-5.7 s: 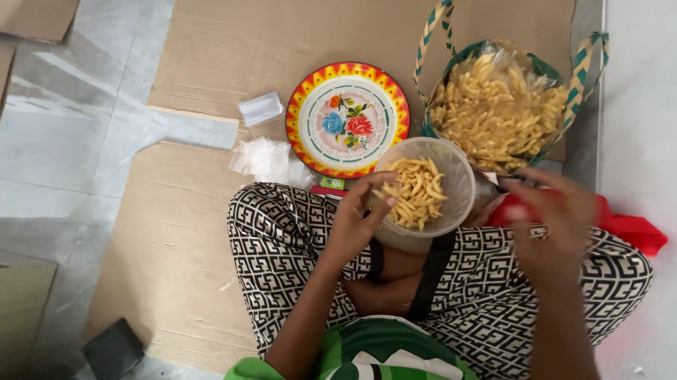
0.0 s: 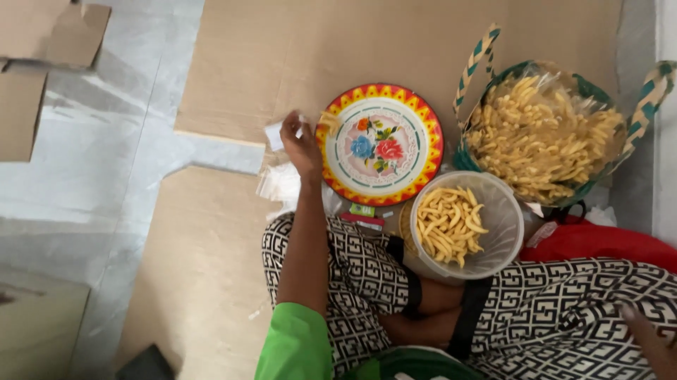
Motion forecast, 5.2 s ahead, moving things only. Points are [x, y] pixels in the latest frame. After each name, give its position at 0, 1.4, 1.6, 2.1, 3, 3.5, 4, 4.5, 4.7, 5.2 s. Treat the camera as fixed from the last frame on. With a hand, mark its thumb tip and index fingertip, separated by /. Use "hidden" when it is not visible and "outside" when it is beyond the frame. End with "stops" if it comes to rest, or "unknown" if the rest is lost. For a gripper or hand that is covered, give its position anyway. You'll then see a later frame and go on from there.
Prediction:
small clear plastic snack bag: hidden hidden [292, 182] [446, 197] [447, 217] [444, 214] [440, 221] [443, 225] [446, 223] [438, 226]
left hand: [305, 121]/[299, 115] [304, 188]/[297, 188] [311, 185]/[305, 187] [424, 204]/[412, 202] [439, 219]/[432, 216] [438, 218]/[433, 218] [444, 225]/[444, 214] [445, 235]/[449, 196] [445, 250]/[451, 201] [443, 250]/[445, 207]
right hand: [632, 300]/[631, 304] [502, 191]/[503, 158] [500, 190]/[500, 159] [464, 207]/[457, 193] [477, 220]/[478, 210] [463, 219]/[469, 210] [451, 225]/[450, 216] [442, 246]/[431, 229] [454, 237]/[444, 231] [458, 240]/[445, 232]

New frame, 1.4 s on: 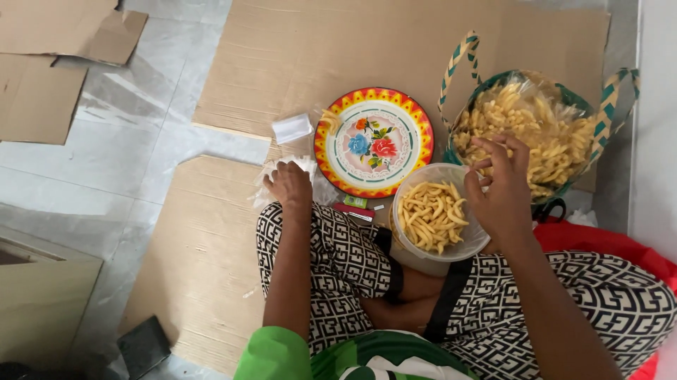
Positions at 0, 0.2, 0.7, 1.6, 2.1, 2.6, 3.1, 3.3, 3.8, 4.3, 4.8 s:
small clear plastic snack bag: hidden [290, 165] [422, 174] [418, 187] [416, 185] [414, 193] [417, 198] [420, 196] [413, 199] [401, 183] [402, 185]
left hand: [303, 175]/[296, 174] [307, 169]/[302, 170] [402, 179]/[392, 178] [412, 189]/[406, 186] [412, 190]/[407, 189] [418, 197]/[417, 187] [421, 209]/[423, 171] [420, 223]/[424, 176] [418, 223]/[420, 182] [402, 197]/[393, 164] [410, 201]/[397, 168]
right hand: [473, 170]/[474, 140] [471, 169]/[471, 141] [438, 183]/[433, 172] [444, 189]/[444, 179] [433, 189]/[437, 180] [423, 196]/[423, 189] [414, 215]/[407, 202] [425, 207]/[418, 204] [427, 208]/[418, 204] [447, 196]/[439, 187] [443, 221]/[436, 208]

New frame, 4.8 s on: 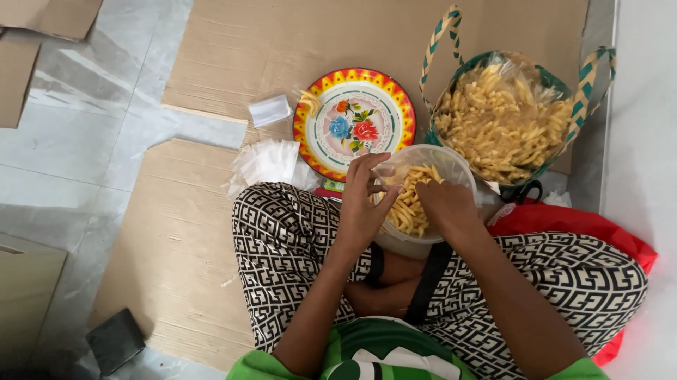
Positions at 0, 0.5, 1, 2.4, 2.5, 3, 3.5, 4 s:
yellow snack stick: hidden hidden [432, 176] [393, 180] [392, 179] [383, 176] [387, 174] hidden
left hand: [401, 187]/[388, 154] [401, 186]/[389, 154] [402, 188]/[391, 156] [391, 181]/[389, 155] [392, 182]/[386, 153] [386, 181]/[379, 152] [389, 181]/[385, 151] [383, 176]/[370, 145]
right hand: [432, 208]/[425, 195] [429, 205]/[423, 192] [431, 181]/[429, 170] [412, 211]/[415, 205] [411, 215]/[410, 205] [423, 198]/[423, 193] [437, 179]/[439, 167] [437, 173]/[435, 164]

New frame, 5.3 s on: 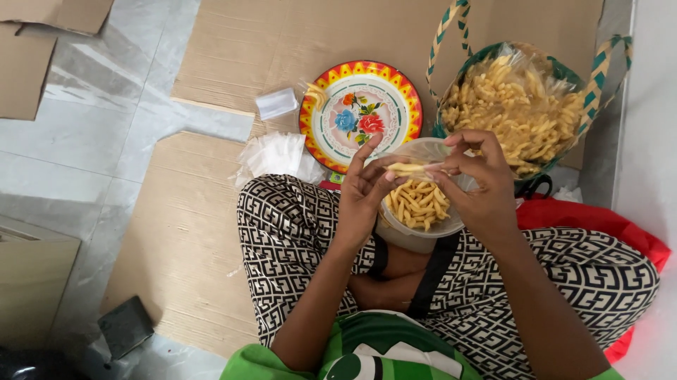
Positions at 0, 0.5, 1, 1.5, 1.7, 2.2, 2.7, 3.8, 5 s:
small clear plastic snack bag: [407, 168] [402, 171] [393, 169] [394, 170] [397, 170] [397, 169] [397, 166] [407, 169] [390, 170]
yellow snack stick: hidden hidden hidden hidden hidden [420, 183] [447, 165] [410, 169] hidden
left hand: [393, 173]/[379, 136] [386, 171]/[378, 145] [375, 168]/[371, 145] [374, 168]/[375, 145] [377, 168]/[378, 145] [376, 168]/[376, 145] [376, 170]/[375, 146] [396, 171]/[396, 148] [374, 167]/[377, 154]
right hand: [430, 169]/[436, 167] [431, 166]/[425, 157] [417, 190]/[427, 193] [420, 201]/[428, 198] [417, 202]/[420, 195] [429, 191]/[425, 183] [465, 175]/[457, 158] [433, 168]/[431, 164] [417, 215]/[424, 208]

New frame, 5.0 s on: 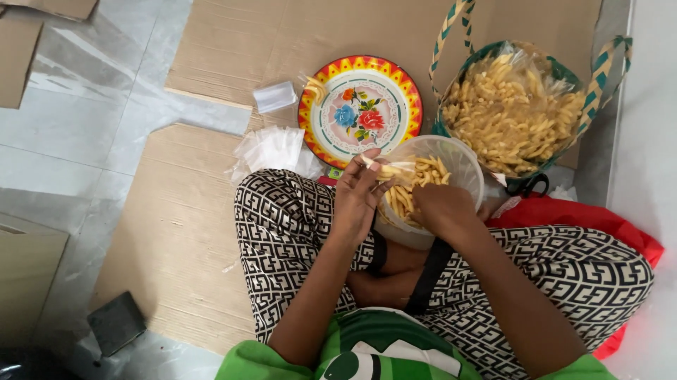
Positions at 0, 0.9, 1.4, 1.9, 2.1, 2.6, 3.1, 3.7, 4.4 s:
small clear plastic snack bag: [390, 168] [385, 166] [388, 163] [404, 167] [404, 166] [405, 167] [401, 172] [388, 169] [392, 167]
yellow snack stick: hidden [424, 167] [424, 160] [422, 160] [425, 158] [403, 164] hidden hidden hidden
left hand: [374, 165]/[377, 151] [367, 164]/[371, 152] [371, 164]/[370, 151] [388, 168]/[389, 155] [387, 167]/[389, 153] [394, 169]/[396, 151] [390, 169]/[396, 159] [373, 168]/[381, 159] [371, 167]/[381, 154]
right hand: [415, 213]/[422, 207] [445, 175]/[442, 167] [444, 165]/[444, 154] [438, 160]/[442, 156] [439, 157]/[448, 156] [433, 167]/[432, 167] [430, 168]/[427, 164] [410, 185]/[419, 179] [434, 173]/[436, 165]

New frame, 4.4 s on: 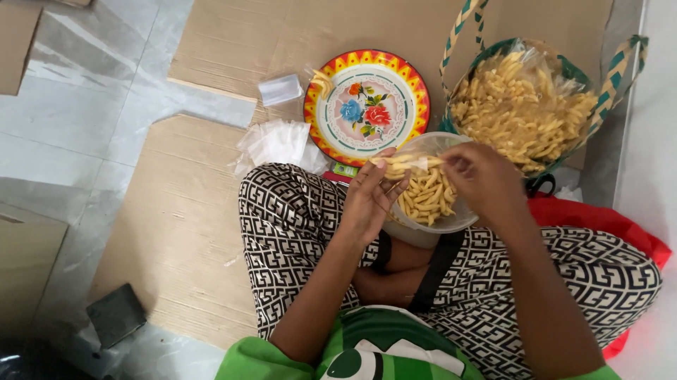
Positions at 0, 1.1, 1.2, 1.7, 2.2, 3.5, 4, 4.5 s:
small clear plastic snack bag: [402, 164] [417, 169] [417, 167] [419, 170] [415, 167] [418, 180] [355, 119] [342, 52]
left hand: [382, 163]/[392, 150] [403, 174]/[409, 162] [399, 171]/[406, 161] [400, 170]/[407, 161] [397, 169]/[405, 160] [428, 195]/[422, 171] [357, 127]/[351, 119] [344, 64]/[337, 57]
right hand: [445, 170]/[447, 162] [442, 163]/[440, 159] [448, 161]/[437, 154] [437, 172]/[431, 158] [440, 173]/[423, 159] [446, 179]/[427, 169] [485, 138]/[472, 120] [464, 147]/[468, 123]

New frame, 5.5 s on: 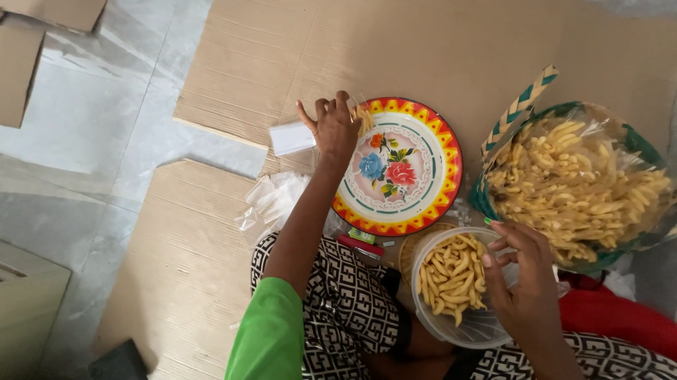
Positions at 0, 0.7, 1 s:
left hand: [355, 120]/[344, 98] [252, 206]/[241, 191] [290, 199]/[281, 188]
right hand: [486, 258]/[496, 226] [486, 265]/[495, 232] [487, 273]/[493, 241]

